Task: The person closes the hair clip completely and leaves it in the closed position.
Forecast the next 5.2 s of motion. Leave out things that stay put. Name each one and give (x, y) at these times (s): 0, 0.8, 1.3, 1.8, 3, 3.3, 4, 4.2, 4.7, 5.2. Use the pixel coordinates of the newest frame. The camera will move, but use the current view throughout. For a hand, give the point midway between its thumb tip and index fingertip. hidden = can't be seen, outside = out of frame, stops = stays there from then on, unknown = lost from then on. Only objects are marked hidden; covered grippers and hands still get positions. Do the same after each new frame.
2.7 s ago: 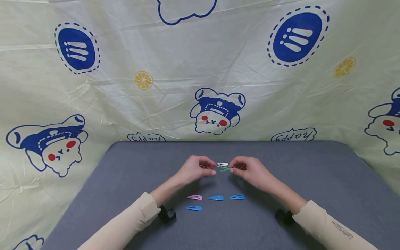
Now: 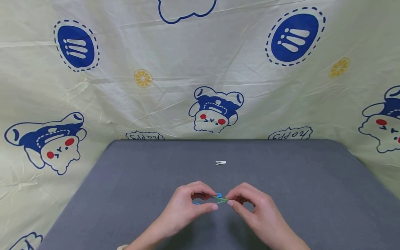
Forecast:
left hand: (225, 200) (224, 204) (223, 204) (222, 202) (222, 198) (220, 196) (219, 200) (218, 202) stops
right hand: (233, 199) (231, 201) (231, 203) (230, 200) (231, 195) (230, 194) (227, 201) stops

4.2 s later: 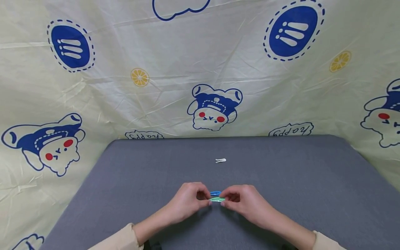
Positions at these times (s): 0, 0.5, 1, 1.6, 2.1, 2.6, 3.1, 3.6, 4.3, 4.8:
left hand: (218, 201) (216, 202) (217, 203) (217, 203) (217, 202) (215, 178) (213, 168) (217, 163) stops
right hand: (227, 201) (225, 202) (226, 203) (226, 203) (227, 203) (230, 184) (232, 167) (232, 158) stops

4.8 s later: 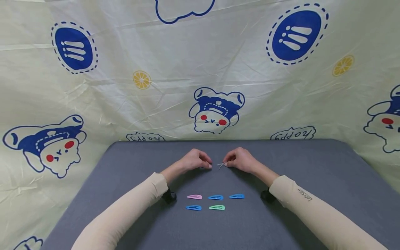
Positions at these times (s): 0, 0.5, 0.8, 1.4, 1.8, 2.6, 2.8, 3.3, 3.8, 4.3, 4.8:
white snap hair clip: (221, 165) (222, 164) (222, 165) (223, 166) (223, 169) (224, 183) (223, 189) (224, 196) (223, 197) (222, 199) (220, 199)
left hand: (218, 164) (218, 164) (218, 163) (216, 166) (217, 170) (217, 184) (218, 188) (220, 196) (223, 196) (226, 200) (224, 200)
right hand: (231, 163) (231, 163) (231, 164) (233, 165) (234, 170) (235, 183) (235, 189) (235, 195) (235, 195) (233, 198) (230, 201)

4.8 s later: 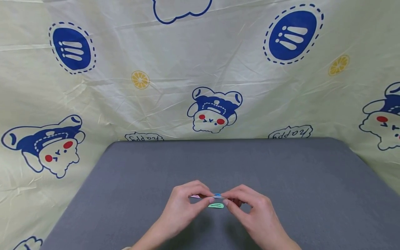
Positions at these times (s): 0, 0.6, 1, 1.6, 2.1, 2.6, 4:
white snap hair clip: (218, 197) (218, 200) (218, 201) (220, 198) (222, 198) (228, 195) (240, 201)
left hand: (223, 198) (220, 202) (221, 203) (222, 199) (223, 198) (229, 197) (240, 202)
right hand: (228, 199) (228, 200) (228, 201) (230, 196) (230, 198) (235, 194) (249, 200)

